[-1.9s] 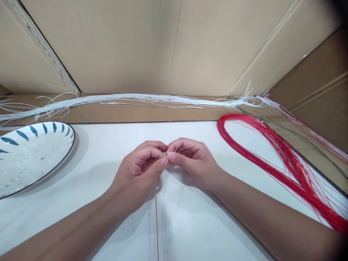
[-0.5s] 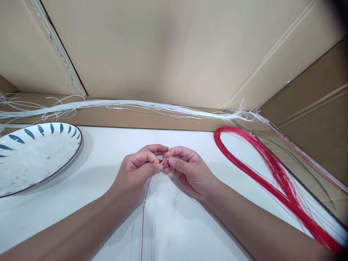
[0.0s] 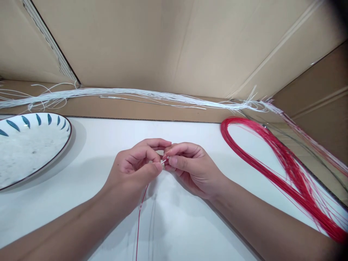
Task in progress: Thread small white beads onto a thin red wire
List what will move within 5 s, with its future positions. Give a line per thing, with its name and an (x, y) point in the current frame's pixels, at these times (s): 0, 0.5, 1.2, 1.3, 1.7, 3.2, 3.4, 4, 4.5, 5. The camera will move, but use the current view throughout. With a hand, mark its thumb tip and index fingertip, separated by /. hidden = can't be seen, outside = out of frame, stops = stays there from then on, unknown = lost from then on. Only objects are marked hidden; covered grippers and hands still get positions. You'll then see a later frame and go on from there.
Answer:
thin red wire: (140, 208) (140, 209) (141, 212) (142, 212) (141, 216) (142, 216) (144, 215) (144, 215) (146, 214) (150, 209)
left hand: (163, 162)/(161, 176) (163, 161)/(161, 175) (161, 162)/(159, 177) (161, 162)/(158, 177) (163, 163)/(162, 178) (165, 165)/(163, 178) (165, 165)/(163, 177) (166, 163)/(163, 177) (167, 164)/(166, 177) (169, 161)/(168, 173)
right hand: (168, 160)/(172, 154) (167, 161)/(172, 155) (166, 162)/(171, 157) (167, 162)/(171, 157) (168, 162)/(173, 157) (167, 163)/(173, 158) (166, 165)/(173, 159) (165, 164)/(172, 156) (165, 162)/(172, 154) (172, 155)/(173, 147)

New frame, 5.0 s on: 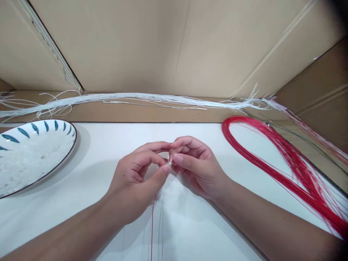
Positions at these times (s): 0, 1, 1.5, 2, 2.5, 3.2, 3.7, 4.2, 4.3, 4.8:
thin red wire: (153, 210) (163, 204) (154, 201) (153, 199) (155, 209) (155, 214) stops
small white bead: hidden hidden hidden hidden (175, 154) (172, 159) (172, 159) (171, 160) stops
left hand: (170, 162)/(170, 174) (172, 159)/(172, 166) (162, 156)/(161, 168) (164, 156)/(162, 170) (165, 167)/(165, 180) stops
right hand: (173, 156)/(174, 148) (170, 155)/(175, 145) (181, 147)/(176, 147) (173, 151)/(171, 155) (176, 155)/(175, 154) (173, 158)/(173, 157) (172, 158)/(173, 157) (171, 161)/(171, 158) stops

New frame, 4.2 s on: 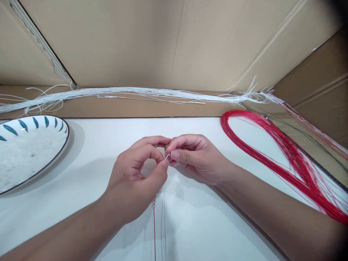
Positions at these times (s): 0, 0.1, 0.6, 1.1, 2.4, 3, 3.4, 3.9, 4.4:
thin red wire: (154, 209) (154, 209) (153, 209) (152, 209) (166, 205) (159, 201) (157, 202) stops
left hand: (165, 159)/(163, 173) (165, 159)/(163, 174) (164, 159)/(162, 174) (164, 161)/(163, 175) (174, 157)/(173, 160) (166, 155)/(167, 168) stops
right hand: (169, 155)/(169, 153) (170, 154)/(170, 153) (169, 155)/(169, 154) (169, 155)/(168, 154) (170, 164)/(176, 145) (174, 144)/(176, 141) (177, 158)/(169, 162) (175, 161)/(168, 166) (172, 155)/(170, 160)

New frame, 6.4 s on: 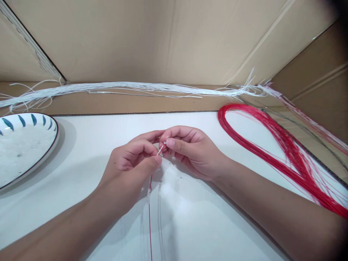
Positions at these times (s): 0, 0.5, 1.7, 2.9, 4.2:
right hand: (166, 140)/(165, 142) (165, 139)/(164, 142) (166, 140)/(164, 142) (165, 143)/(164, 142) (163, 148)/(166, 143)

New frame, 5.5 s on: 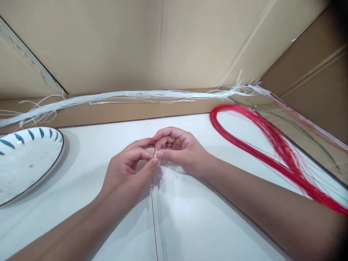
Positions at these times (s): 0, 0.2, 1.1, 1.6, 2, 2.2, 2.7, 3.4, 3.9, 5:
thin red wire: (152, 203) (154, 201) (144, 199) (144, 200) (143, 199) (142, 201) (146, 197) (148, 203) (148, 204) (146, 206)
left hand: (162, 154)/(160, 168) (164, 154)/(159, 167) (151, 152)/(149, 162) (148, 152)/(146, 160) (148, 153)/(146, 161) (148, 152)/(145, 161) (159, 157)/(156, 171) (159, 159)/(157, 172) stops
right hand: (155, 156)/(156, 142) (156, 156)/(157, 134) (164, 158)/(165, 157) (170, 166)/(171, 167) (168, 165)/(165, 165) (168, 162)/(167, 166) (162, 150)/(164, 149) (161, 152)/(161, 150) (159, 154)/(159, 153) (159, 157)/(162, 154)

